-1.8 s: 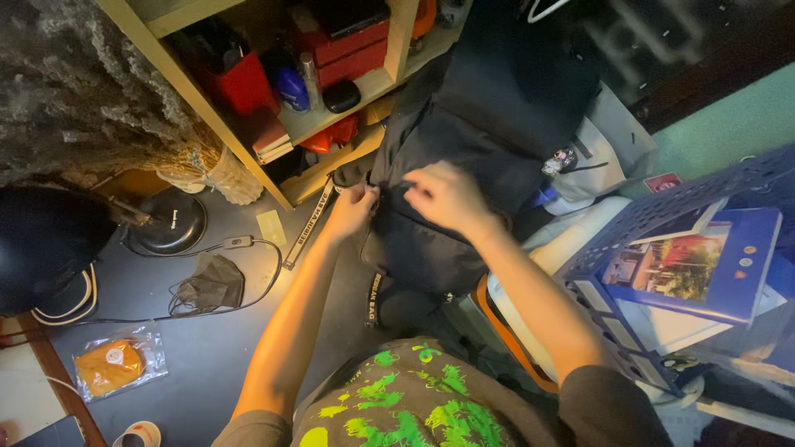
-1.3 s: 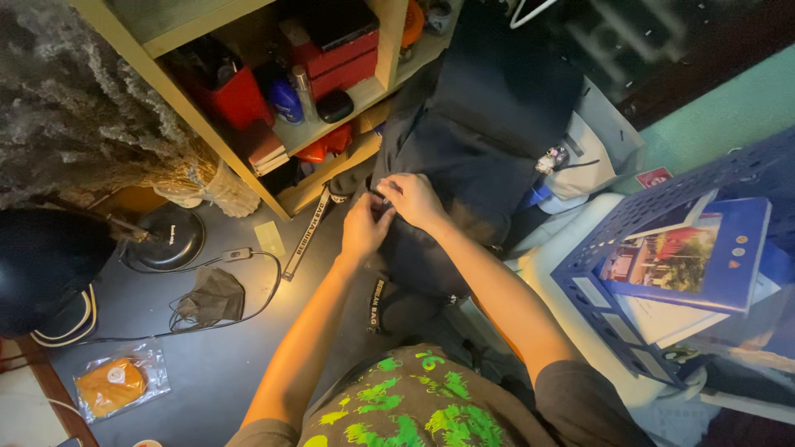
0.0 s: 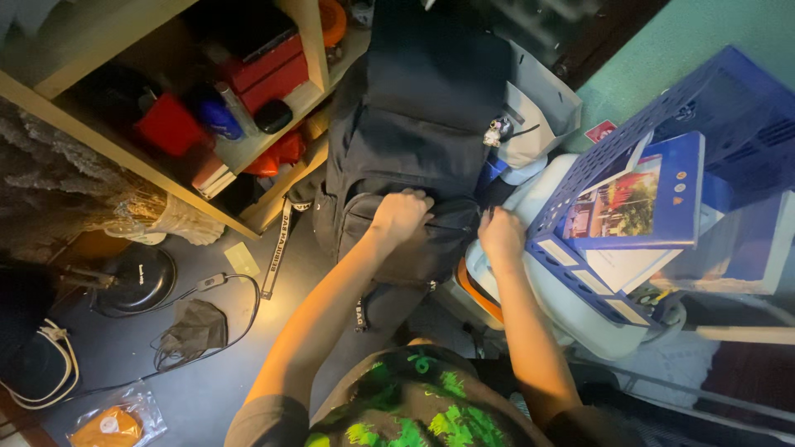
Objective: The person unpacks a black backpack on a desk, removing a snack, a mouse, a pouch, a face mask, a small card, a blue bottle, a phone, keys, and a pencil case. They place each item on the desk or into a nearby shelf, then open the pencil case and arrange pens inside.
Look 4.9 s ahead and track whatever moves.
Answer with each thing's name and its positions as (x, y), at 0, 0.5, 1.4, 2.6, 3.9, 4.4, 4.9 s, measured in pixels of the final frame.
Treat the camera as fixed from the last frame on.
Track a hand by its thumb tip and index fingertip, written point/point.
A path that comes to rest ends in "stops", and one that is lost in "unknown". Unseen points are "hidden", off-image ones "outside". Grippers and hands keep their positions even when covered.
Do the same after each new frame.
black backpack: (412, 168) (415, 168) (411, 162) (378, 172) (404, 156) (393, 168) (388, 164)
dark gray phone: hidden (406, 245) (410, 227) (212, 411) (211, 425) stops
left hand: (431, 215)/(426, 205) (405, 294)/(402, 286) (401, 281)/(395, 272) (243, 411)/(195, 428) (387, 257)/(391, 241) (376, 295)/(374, 295) (372, 296)/(372, 296)
right hand: (484, 212)/(491, 219) (452, 221)/(460, 218) (415, 216)/(413, 206) (370, 186)/(372, 182) (392, 243)/(387, 234) (394, 255)/(384, 247) (377, 254)/(378, 249)

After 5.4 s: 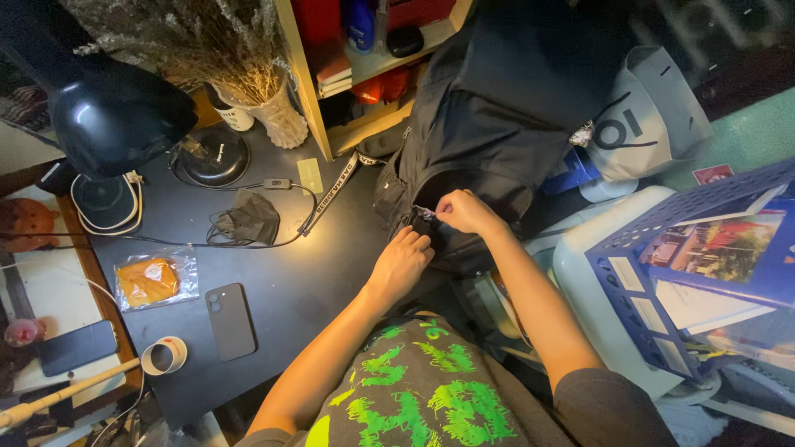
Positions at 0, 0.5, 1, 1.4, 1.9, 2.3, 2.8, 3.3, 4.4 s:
bunch of keys: (424, 216) (443, 216) (462, 205) (455, 199) (351, 236) (210, 321) (179, 374) (183, 341) (201, 339)
left hand: (421, 262)/(424, 261) (420, 265)/(423, 260) (443, 248)/(431, 239) (462, 205)/(450, 178) (354, 204)/(364, 198) (239, 307)/(218, 310) (203, 362)/(178, 371) (211, 338)/(173, 342) (437, 277)/(435, 275)
right hand: (440, 215)/(440, 211) (456, 203)/(457, 201) (492, 187)/(492, 185) (516, 176)/(515, 170) (382, 248)/(380, 249) (360, 283)/(358, 283) (340, 305)/(336, 299) (443, 178)/(445, 175) (477, 236)/(473, 217)

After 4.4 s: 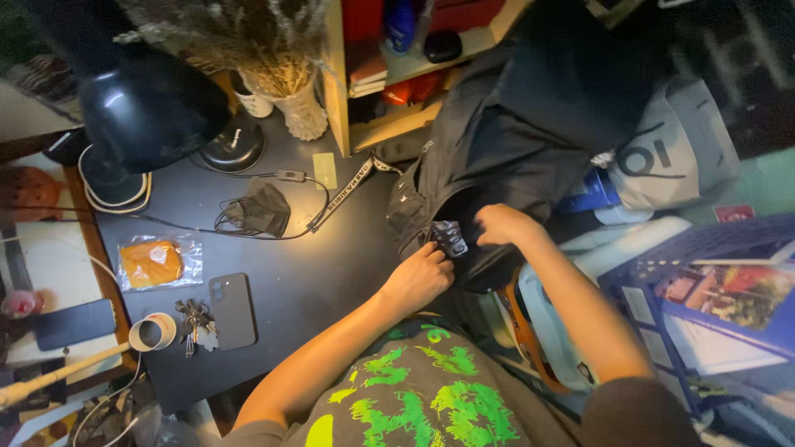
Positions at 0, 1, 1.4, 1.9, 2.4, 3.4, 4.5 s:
black backpack: (503, 155) (494, 163) (483, 153) stops
silver pill blister pack: (450, 237) (453, 236) (557, 195) (602, 189) (479, 191) (651, 316) (622, 353)
black pencil case: hidden hidden (482, 205) (465, 182) (399, 200) (388, 232) (449, 234)
white marker with black cap: hidden hidden (500, 225) (486, 244) (426, 237) (408, 249) (465, 253)
bunch of blue paintbrushes: hidden hidden hidden (462, 125) (377, 154) (379, 176) (453, 184)
left hand: (441, 282)/(438, 279) (440, 286)/(440, 285) (456, 259)/(448, 244) (479, 245)/(473, 208) (431, 255)/(422, 228) (405, 272)/(400, 246) (452, 276)/(451, 252)
right hand: (481, 243)/(478, 224) (451, 251)/(453, 242) (488, 205)/(492, 200) (482, 187)/(489, 174) (450, 191)/(433, 170) (609, 327)/(603, 327) (601, 368)/(591, 357)

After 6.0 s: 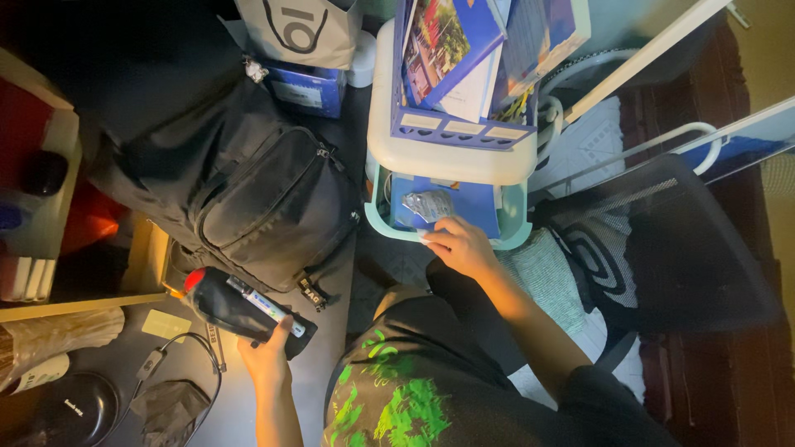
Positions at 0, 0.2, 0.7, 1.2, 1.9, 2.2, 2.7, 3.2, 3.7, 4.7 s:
black pencil case: (246, 310) (241, 312) (209, 353) (193, 374) (254, 413) (249, 408) (236, 410) (260, 391) (261, 388) (266, 417)
white marker with black cap: (266, 305) (264, 307) (232, 339) (225, 356) (254, 332) (252, 321) stops
mint green plastic drawer: (447, 216) (444, 217) (377, 193) (388, 241) stops
bunch of blue paintbrushes: hidden (170, 293) hidden hidden outside outside outside hidden hidden outside
left hand: (287, 321)/(268, 311) (285, 322)/(264, 312) (247, 367)/(223, 358) (227, 397)/(200, 394) (252, 440)/(246, 438) (248, 434)/(232, 439) outside (243, 438)/outside (250, 439)/outside outside
right hand: (427, 246)/(426, 237) (425, 246)/(421, 236) (379, 206)/(379, 201) (198, 396)/(194, 382) (238, 368)/(230, 354) (221, 423)/(212, 406) (216, 418)/(224, 413) (245, 397)/(249, 391) (252, 387)/(259, 377) (232, 429)/(227, 418)

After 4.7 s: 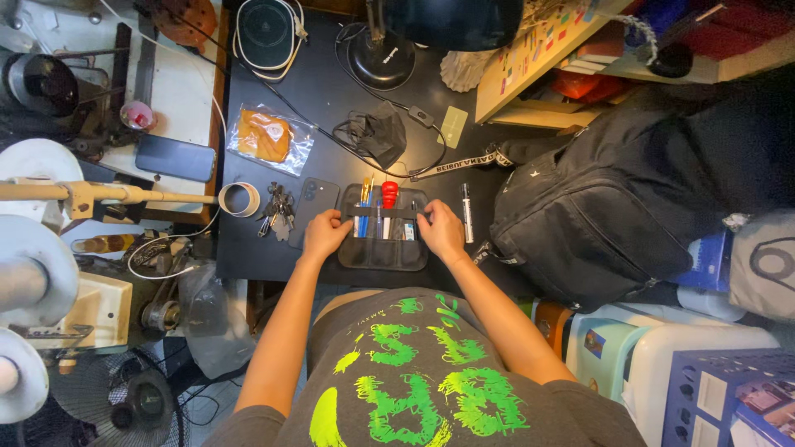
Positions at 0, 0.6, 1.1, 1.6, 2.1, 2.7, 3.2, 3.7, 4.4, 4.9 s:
bunch of blue paintbrushes: (363, 211) (356, 212) (357, 213) (364, 192) (366, 167) (373, 193) (746, 96) (618, 129) (483, 164) (419, 172)
left hand: (349, 223)/(338, 216) (347, 197)/(349, 199) (346, 200)/(355, 199) (350, 207)/(352, 209) (355, 182)/(363, 183) (361, 210)/(371, 217) (375, 211)/(384, 212) (386, 210)/(395, 210) (477, 198)/(478, 197) (415, 201)/(415, 209)
right hand: (418, 217)/(427, 213) (357, 198)/(365, 199) (351, 197)/(365, 204) (359, 179)/(368, 187) (369, 147)/(374, 155) (369, 183)/(368, 187) (752, 93)/(750, 97) unknown

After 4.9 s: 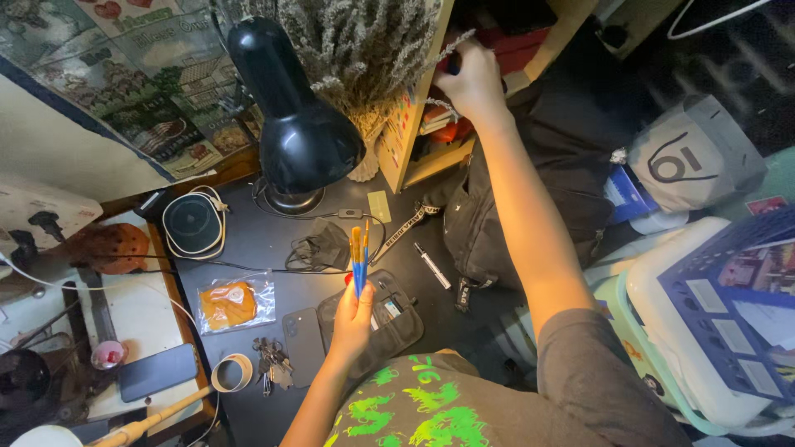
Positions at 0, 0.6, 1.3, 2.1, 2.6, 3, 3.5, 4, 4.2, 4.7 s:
bunch of blue paintbrushes: (359, 263) (340, 271) (289, 281) (268, 295) (290, 278) (367, 278) (393, 193) (352, 205) stops
red pen holder: (452, 60) (467, 54) (495, 133) (348, 229) (341, 225) stops
left hand: (368, 288)/(373, 293) (351, 294)/(358, 300) (303, 304)/(311, 310) (264, 316)/(287, 315) (290, 302)/(306, 304) (351, 301)/(363, 312) (345, 301)/(352, 293) (330, 312)/(341, 306) (331, 314)/(341, 308) (322, 324)/(322, 325)
right hand: (430, 67)/(439, 41) (456, 63)/(474, 53) (515, 182)/(535, 166) (354, 242)/(363, 232) (341, 243)/(351, 227) (359, 293)/(349, 278) (386, 190)/(387, 192) (348, 207)/(349, 201) (347, 213)/(349, 199) (380, 251)/(383, 248)

